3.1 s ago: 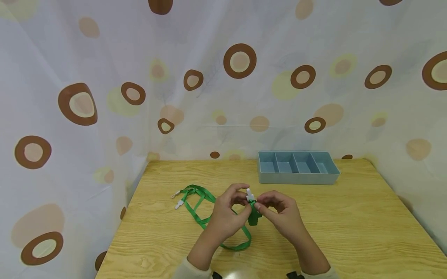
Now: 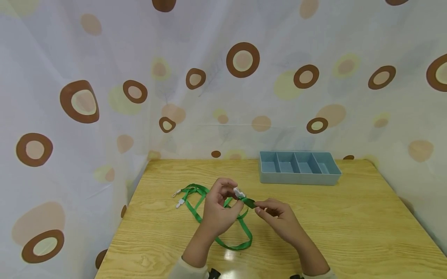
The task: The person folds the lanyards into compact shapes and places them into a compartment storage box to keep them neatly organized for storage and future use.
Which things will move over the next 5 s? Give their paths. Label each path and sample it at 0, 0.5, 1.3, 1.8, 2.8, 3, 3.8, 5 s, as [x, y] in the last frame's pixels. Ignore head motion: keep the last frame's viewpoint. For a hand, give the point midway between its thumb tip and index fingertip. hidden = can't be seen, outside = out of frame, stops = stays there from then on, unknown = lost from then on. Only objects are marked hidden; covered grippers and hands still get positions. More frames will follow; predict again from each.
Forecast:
green lanyard with white clip: [246, 200] [249, 200] [255, 203] [258, 208] [258, 202] [257, 200] [250, 204] [255, 199]
left hand: [245, 192] [248, 196] [253, 202] [256, 207] [260, 204] [258, 202] [252, 197] [256, 201]

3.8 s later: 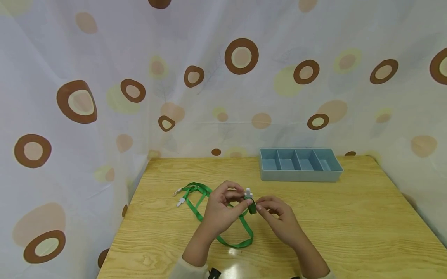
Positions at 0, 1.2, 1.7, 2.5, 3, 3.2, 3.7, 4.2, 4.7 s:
green lanyard with white clip: [251, 202] [256, 197] [256, 203] [251, 214] [251, 212] [252, 213] [251, 211] [246, 200] [242, 203]
left hand: [252, 196] [256, 200] [258, 202] [259, 201] [259, 199] [259, 197] [257, 195] [247, 185] [243, 184]
right hand: [261, 203] [260, 203] [253, 205] [265, 205] [263, 199] [262, 199] [262, 200] [248, 215] [248, 221]

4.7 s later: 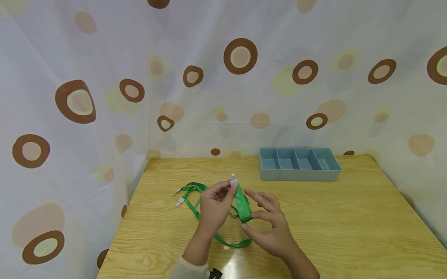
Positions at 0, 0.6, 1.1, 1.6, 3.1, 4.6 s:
green lanyard with white clip: [241, 202] [242, 201] [247, 206] [247, 204] [254, 202] [250, 205]
left hand: [242, 184] [246, 188] [249, 190] [246, 187] [255, 197] [254, 199]
right hand: [247, 221] [248, 215] [253, 217] [249, 220] [256, 205] [254, 210]

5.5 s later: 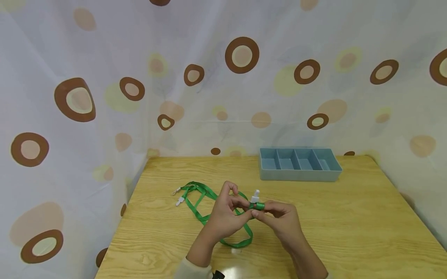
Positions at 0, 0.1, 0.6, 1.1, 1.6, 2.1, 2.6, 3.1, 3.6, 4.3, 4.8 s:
green lanyard with white clip: [257, 204] [256, 204] [259, 205] [253, 204] [253, 203] [253, 205] [251, 205] [251, 204] [255, 198] [259, 172] [263, 160]
left hand: [251, 202] [250, 202] [248, 202] [247, 200] [250, 201] [248, 202] [247, 202] [248, 197] [255, 188] [259, 169] [264, 157]
right hand: [258, 208] [257, 207] [262, 204] [268, 204] [265, 202] [289, 184] [326, 166] [325, 165] [326, 168] stops

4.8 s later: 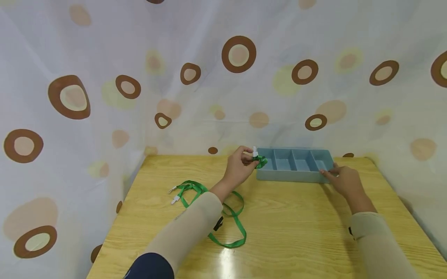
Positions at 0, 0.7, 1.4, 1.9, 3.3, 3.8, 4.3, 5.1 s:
green lanyard with white clip: [217, 237] [217, 237] [217, 237] [217, 237] [217, 237] [217, 237] [201, 217] [204, 218]
left hand: [261, 157] [268, 155] [265, 162] [247, 169] [199, 192] [190, 193] [190, 194] [225, 182]
right hand: [325, 170] [324, 170] [324, 170] [324, 170] [330, 159] [318, 164] [310, 172] [259, 186]

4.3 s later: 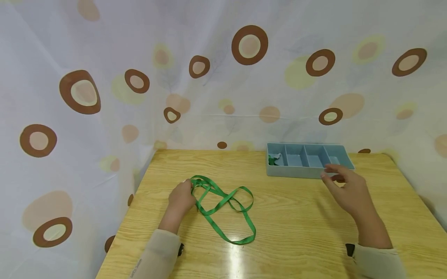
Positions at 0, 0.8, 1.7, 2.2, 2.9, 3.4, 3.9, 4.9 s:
green lanyard with white clip: [212, 216] [214, 221] [224, 225] [233, 220] [232, 216] [238, 210] [267, 195] [260, 181]
left hand: [199, 190] [235, 179] [256, 185] [255, 183] [253, 183] [245, 176] [233, 169] [211, 165]
right hand: [324, 170] [270, 183] [254, 186] [260, 179] [257, 188] [263, 192] [280, 186] [328, 189]

